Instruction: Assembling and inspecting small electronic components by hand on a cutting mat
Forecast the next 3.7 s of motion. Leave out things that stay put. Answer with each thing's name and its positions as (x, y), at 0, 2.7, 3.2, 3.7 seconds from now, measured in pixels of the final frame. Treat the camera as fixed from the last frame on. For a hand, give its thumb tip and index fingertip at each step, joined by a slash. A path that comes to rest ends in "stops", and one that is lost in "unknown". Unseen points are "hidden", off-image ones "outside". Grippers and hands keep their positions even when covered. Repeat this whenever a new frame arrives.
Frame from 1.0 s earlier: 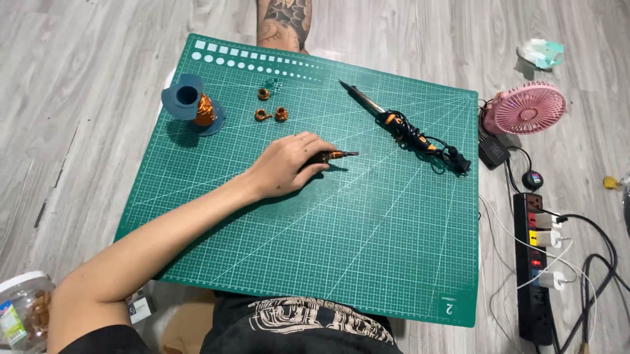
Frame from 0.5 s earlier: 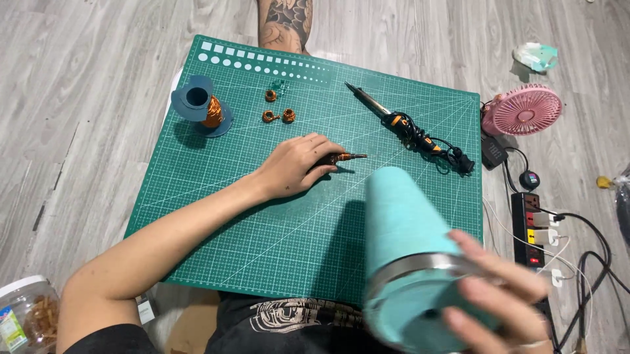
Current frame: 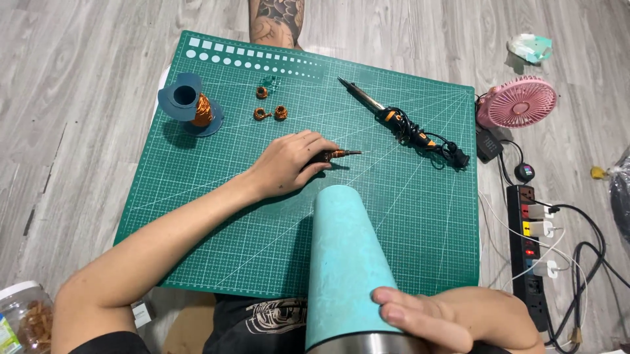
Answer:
teal tumbler with steel rim: (352, 280) outside stops

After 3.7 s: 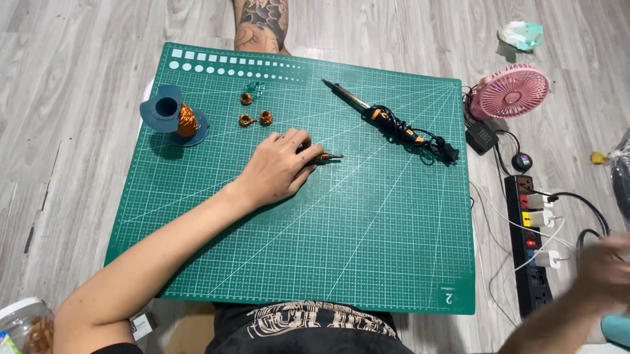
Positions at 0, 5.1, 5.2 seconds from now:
left hand: (313, 163)/(319, 150) (242, 351)/(246, 343) (249, 332)/(273, 290)
right hand: (602, 227)/(588, 227) (551, 257)/(585, 244) (537, 259)/(576, 244)

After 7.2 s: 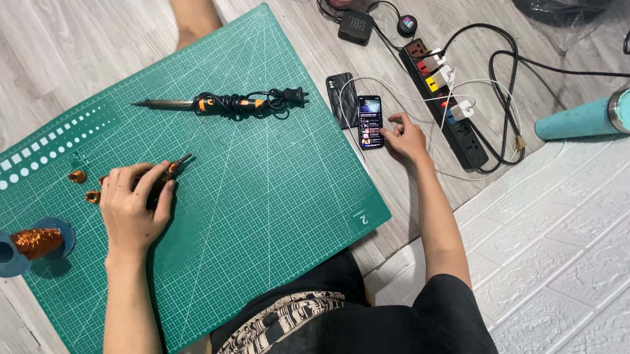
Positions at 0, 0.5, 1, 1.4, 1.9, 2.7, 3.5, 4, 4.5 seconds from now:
copper-wound motor armature: (156, 182) (160, 181) (171, 182) (199, 167) (211, 153) (206, 150) (210, 161) (200, 158) (198, 155)
left hand: (170, 180)/(165, 161) (172, 178)/(170, 158) (179, 183)/(175, 169) (194, 182)/(195, 165) (201, 167)/(204, 151) (168, 170)/(182, 151) (195, 180)/(190, 165) (169, 177)/(170, 157) (171, 172)/(167, 156)
right hand: (384, 131)/(390, 122) (385, 129)/(391, 138) (370, 106)/(374, 129) (201, 176)/(177, 167) (228, 162)/(216, 162) (216, 151)/(201, 157) (182, 173)/(192, 170) (194, 157)/(190, 167) (205, 162)/(194, 174)

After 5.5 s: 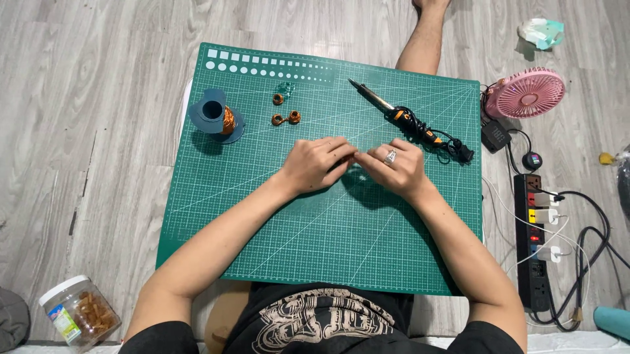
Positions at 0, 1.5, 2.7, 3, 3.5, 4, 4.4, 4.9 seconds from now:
copper-wound motor armature: (337, 157) (331, 144) (335, 149) (332, 147) (328, 145) (330, 147) (332, 150) (335, 153)
left hand: (352, 158)/(354, 149) (345, 140)/(343, 134) (353, 149)/(349, 135) (349, 144)/(347, 138) (344, 138)/(340, 134) (349, 144)/(345, 141) (353, 150)/(348, 143) (354, 153)/(352, 147)
right hand: (359, 155)/(359, 155) (358, 152)/(358, 144) (359, 149)/(363, 140) (364, 146)/(363, 137) (382, 145)/(382, 135) (375, 139)/(372, 135) stops

